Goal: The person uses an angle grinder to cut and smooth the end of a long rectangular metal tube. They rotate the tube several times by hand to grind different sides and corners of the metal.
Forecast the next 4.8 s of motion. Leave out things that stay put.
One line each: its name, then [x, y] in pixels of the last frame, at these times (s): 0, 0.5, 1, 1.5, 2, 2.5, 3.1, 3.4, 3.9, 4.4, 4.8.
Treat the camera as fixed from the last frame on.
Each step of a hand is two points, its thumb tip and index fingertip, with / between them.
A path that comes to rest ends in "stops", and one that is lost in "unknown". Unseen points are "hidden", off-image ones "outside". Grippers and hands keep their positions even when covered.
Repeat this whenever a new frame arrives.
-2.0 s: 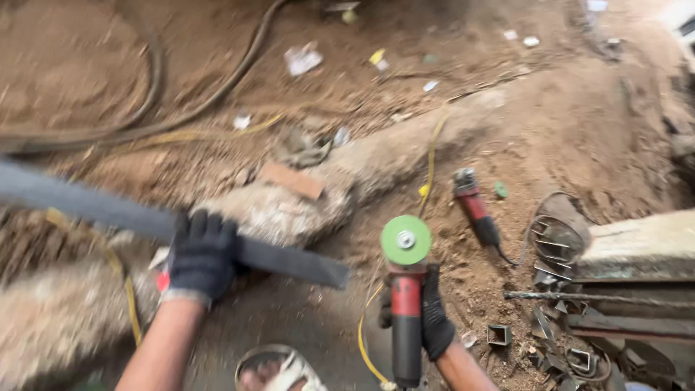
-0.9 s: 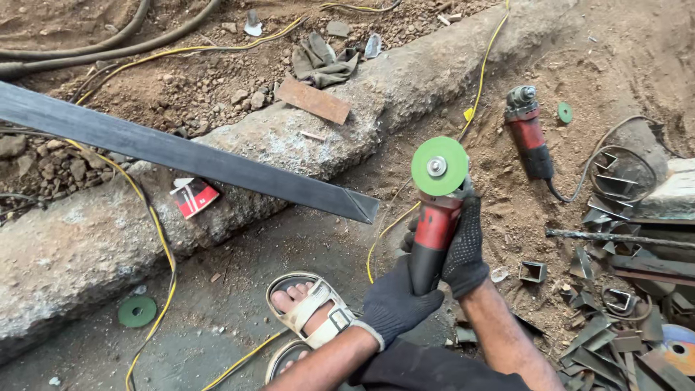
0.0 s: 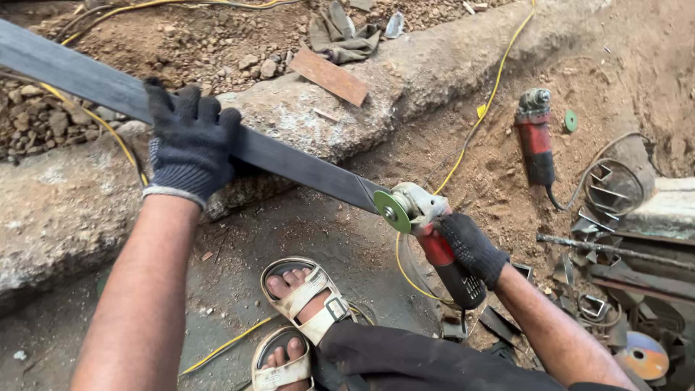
long dark gray rectangular metal tube: [136, 98] [102, 104] [93, 116] [85, 121] [91, 119] [101, 113] [92, 123] [107, 130] [37, 123] outside [17, 172]
red angle grinder with green disc: [434, 243] [439, 241] [436, 240] [434, 237] [441, 248] [453, 256] [454, 255] [458, 258] [456, 262] [460, 253] [456, 258]
left hand: [231, 141]/[229, 116] [232, 144]/[232, 114] [232, 145]/[234, 114] [234, 139]/[239, 117] [230, 143]/[239, 115] [233, 138]/[233, 118] [222, 150]/[218, 134] [227, 164]/[215, 147] [215, 192]/[186, 154] [265, 167]/[221, 135] [275, 163]/[226, 136]
right hand: [440, 225]/[435, 232] [443, 218]/[441, 229] [440, 215]/[442, 230] [439, 213]/[439, 225] [446, 223]/[448, 237] [463, 233]/[449, 241] [485, 229]/[445, 239] [489, 231]/[445, 243] [490, 231]/[444, 246] [466, 213]/[428, 224] [490, 228]/[446, 233]

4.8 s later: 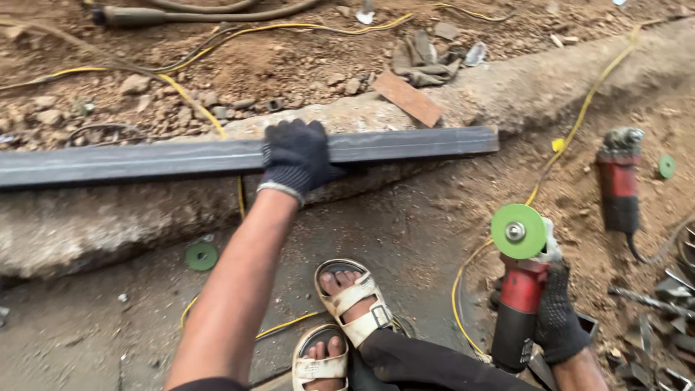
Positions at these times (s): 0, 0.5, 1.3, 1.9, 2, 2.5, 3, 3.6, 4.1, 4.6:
long dark gray rectangular metal tube: [190, 159] [251, 170] [255, 172] [271, 171] [270, 170] [266, 171] stops
red angle grinder with green disc: [521, 289] [507, 276] [496, 256] [492, 258] [492, 258] [490, 259] [497, 258] [495, 253] [498, 249] [498, 247]
left hand: [351, 169]/[312, 141] [329, 188]/[322, 164] [337, 193]/[327, 165] [337, 189]/[330, 165] stops
right hand: [566, 264]/[513, 261] [543, 251]/[501, 258] [515, 231]/[500, 240] [509, 237]/[501, 247] [508, 237]/[500, 247] [509, 236]/[496, 247] [516, 233]/[503, 244] [512, 225]/[497, 237] [516, 221]/[497, 234] [519, 218]/[500, 235]

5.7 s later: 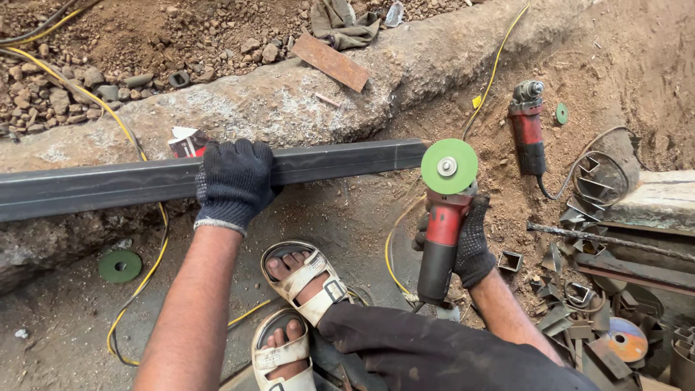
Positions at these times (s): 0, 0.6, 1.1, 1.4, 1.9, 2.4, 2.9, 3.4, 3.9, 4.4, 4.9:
long dark gray rectangular metal tube: [174, 179] [229, 160] [229, 160] [229, 160] [185, 164] [181, 178] [176, 179] [179, 178] [179, 181] [175, 181] [172, 182]
red angle grinder with green disc: [444, 223] [450, 215] [446, 219] [446, 219] [455, 224] [429, 229] [424, 229] [422, 230] [422, 226] stops
left hand: [268, 172]/[257, 154] [450, 281]/[417, 244] [444, 282]/[413, 255] [451, 282]/[418, 251] [293, 196]/[266, 152] [266, 167]/[263, 162] [270, 169]/[267, 157] stops
right hand: [487, 199]/[429, 208] [495, 205]/[438, 201] [488, 209]/[437, 200] [494, 203]/[439, 200] [505, 202]/[444, 206] [450, 204]/[427, 215] [438, 206]/[424, 215] [437, 208]/[426, 218] [439, 202]/[430, 216] [440, 198]/[427, 209] [439, 195]/[426, 210]

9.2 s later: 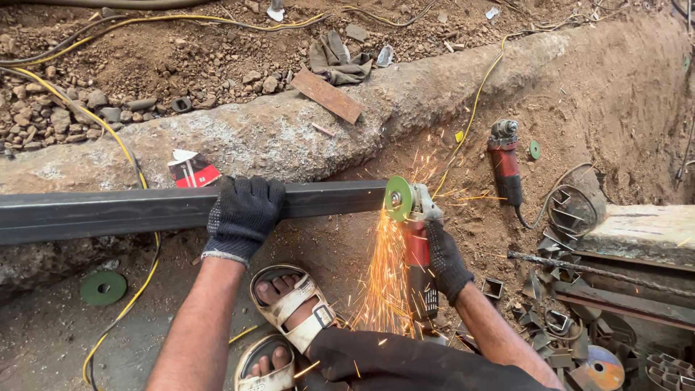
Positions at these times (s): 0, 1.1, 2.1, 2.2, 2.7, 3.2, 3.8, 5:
long dark gray rectangular metal tube: [179, 209] [177, 209] [170, 191] [171, 190] [162, 190] [161, 189] [159, 186] [152, 185]
red angle grinder with green disc: [417, 247] [438, 262] [419, 282] [414, 281] [403, 286] [397, 293] stops
left hand: [273, 198]/[269, 189] [269, 192]/[267, 186] [287, 215]/[258, 177] [288, 215]/[258, 176] [288, 212]/[258, 174] [290, 209]/[257, 177] stops
right hand: [426, 225]/[418, 229] [456, 239]/[419, 247] [411, 263]/[384, 273] [406, 264]/[380, 274] [393, 267]/[371, 281] [381, 273]/[371, 282] stops

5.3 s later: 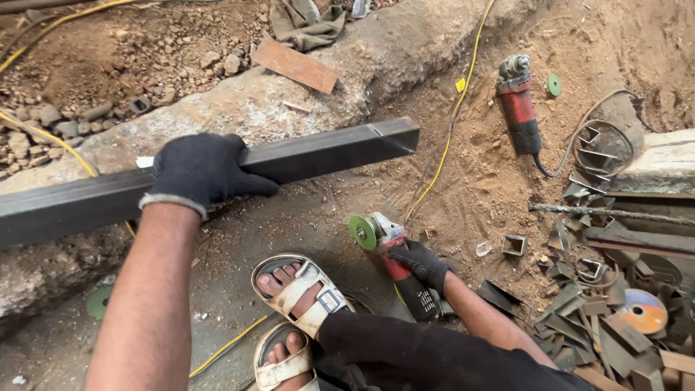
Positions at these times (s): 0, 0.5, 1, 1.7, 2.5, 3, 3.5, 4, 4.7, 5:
long dark gray rectangular metal tube: [132, 194] [88, 202] outside outside outside outside outside [78, 66] [53, 35] outside
red angle grinder with green disc: [396, 265] [371, 262] stops
left hand: [279, 197]/[233, 170] [278, 190]/[242, 164] [262, 184]/[236, 164] [170, 225]/[199, 211] [178, 111]/[188, 126] [160, 97]/[189, 119] [141, 69]/[78, 87] [196, 99]/[71, 96] [156, 59]/[81, 77] [81, 30]/[77, 80]
right hand: [392, 252]/[390, 248] [384, 248]/[400, 242] [312, 198]/[311, 137] [295, 256]/[294, 215] [266, 222]/[291, 190] [245, 208]/[276, 174] [261, 192]/[275, 155] [386, 142]/[394, 144] [345, 223]/[371, 174] [297, 230]/[304, 175]

